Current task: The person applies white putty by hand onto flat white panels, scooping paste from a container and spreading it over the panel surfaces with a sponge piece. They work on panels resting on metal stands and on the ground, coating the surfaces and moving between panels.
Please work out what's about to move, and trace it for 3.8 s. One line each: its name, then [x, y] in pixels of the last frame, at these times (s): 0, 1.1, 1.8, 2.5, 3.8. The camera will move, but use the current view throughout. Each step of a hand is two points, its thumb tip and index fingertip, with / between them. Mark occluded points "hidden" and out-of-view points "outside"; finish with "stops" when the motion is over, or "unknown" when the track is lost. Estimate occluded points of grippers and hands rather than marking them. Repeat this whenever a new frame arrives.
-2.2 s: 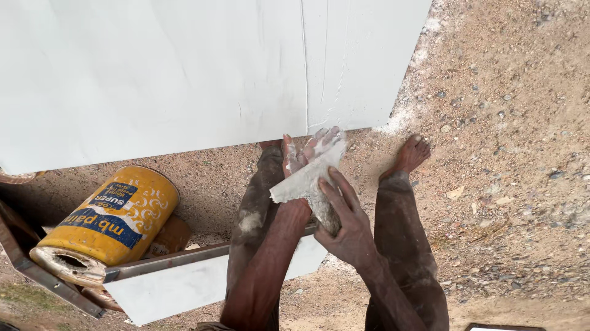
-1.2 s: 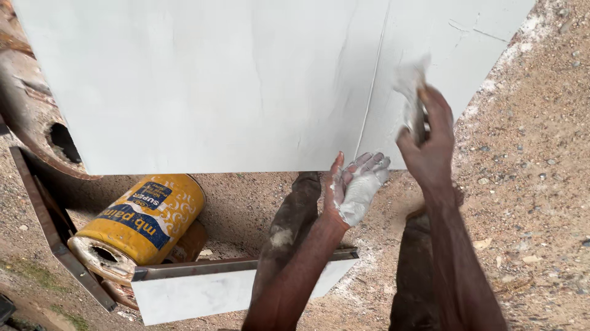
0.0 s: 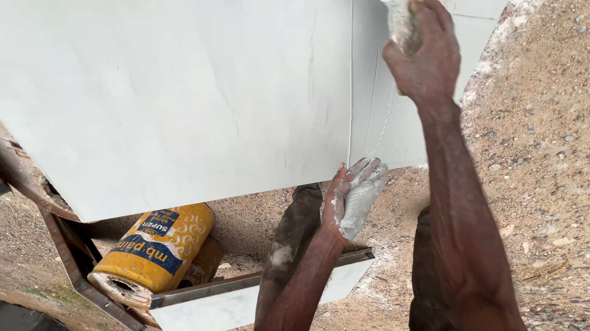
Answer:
wide T-shaped putty scraper: [402, 20] [366, 80] [459, 241] [392, 201] hidden
left hand: [338, 167]/[367, 160] [298, 173]/[332, 162] [340, 186]/[378, 176] [300, 168]/[349, 150] [314, 163]/[348, 155]
right hand: [392, 46]/[413, 2] [364, 112]/[380, 80] [487, 277]/[441, 237] [396, 228]/[400, 197] [404, 58]/[415, 42]

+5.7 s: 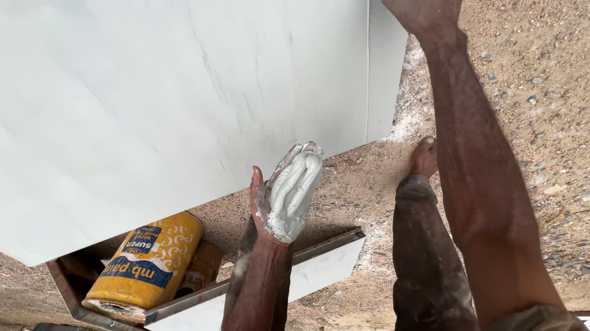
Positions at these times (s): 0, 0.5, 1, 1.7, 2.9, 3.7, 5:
wide T-shaped putty scraper: hidden hidden [387, 33] [475, 219] hidden hidden hidden
left hand: [252, 173]/[295, 155] [250, 171]/[295, 154] [240, 172]/[288, 154] [274, 185]/[324, 177] unknown

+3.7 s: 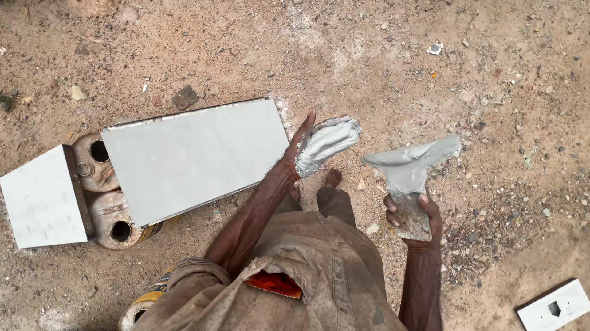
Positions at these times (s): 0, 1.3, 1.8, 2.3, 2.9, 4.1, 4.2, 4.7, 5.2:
wide T-shaped putty scraper: [408, 179] [516, 179] [508, 186] [515, 175] [583, 203] outside outside outside outside
left hand: [308, 108]/[348, 118] [511, 81]/[532, 116] outside/[544, 167] outside outside outside outside outside outside
right hand: [426, 198]/[404, 174] [523, 199]/[512, 174] [535, 204]/[507, 177] [539, 205]/[543, 164] outside outside outside outside outside

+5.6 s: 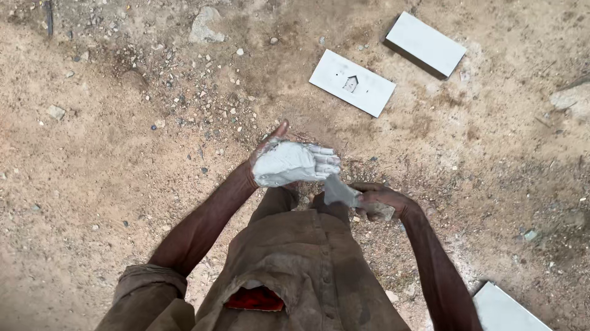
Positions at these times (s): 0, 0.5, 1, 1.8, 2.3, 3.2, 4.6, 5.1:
wide T-shaped putty scraper: [348, 195] [353, 116] [339, 73] outside [381, 15] [316, 84] [330, 82] [328, 80]
left hand: [284, 118]/[333, 151] [318, 59]/[344, 83] outside/[369, 19] outside outside/[352, 4] [324, 62]/[322, 86] [284, 90]/[294, 108] [282, 87]/[292, 105]
right hand: [358, 198]/[345, 188] [366, 124]/[353, 116] [368, 78]/[331, 67] [350, 10]/outside [360, 31]/[376, 25] [314, 97]/[320, 90] [325, 80]/[332, 74] [322, 79]/[333, 66]

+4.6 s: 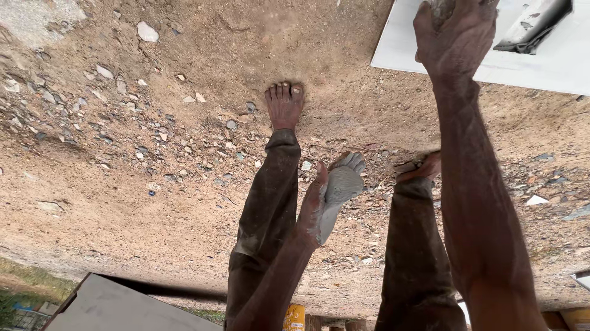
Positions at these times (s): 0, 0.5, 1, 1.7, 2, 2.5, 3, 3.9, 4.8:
wide T-shaped putty scraper: [441, 9] [433, 11] [412, 36] [388, 70] [388, 76] [387, 184] [482, 60] [487, 19] [429, 79]
left hand: [317, 169]/[349, 156] [308, 164]/[341, 151] [294, 166]/[328, 148] [283, 161]/[318, 147] [281, 162]/[314, 145] [321, 158]/[342, 140] [320, 147]/[343, 137] [322, 154]/[341, 137] [318, 161]/[338, 157]
right hand: [422, 1]/outside [408, 1]/outside [376, 38]/outside [349, 71]/[403, 38] [348, 77]/[400, 44] [386, 216]/[386, 172] [461, 112]/[488, 75] [468, 21]/outside [385, 72]/[465, 33]

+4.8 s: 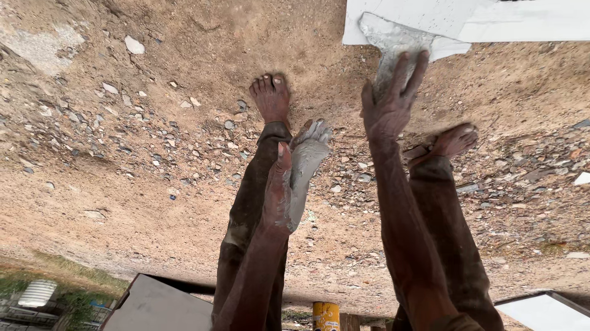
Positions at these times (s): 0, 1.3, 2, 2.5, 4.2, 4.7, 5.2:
wide T-shaped putty scraper: [402, 46] [414, 196] [384, 208] [481, 57] outside hidden hidden
left hand: [296, 150]/[324, 146] [323, 130]/[386, 125] [338, 137]/[389, 123] [327, 132]/[349, 125] [340, 132]/[352, 119] [335, 133]/[350, 125] [338, 137]/[353, 126]
right hand: [357, 47]/outside [413, 249]/[431, 199] [394, 253]/[396, 205] [463, 94]/[509, 35] [538, 14]/outside unknown

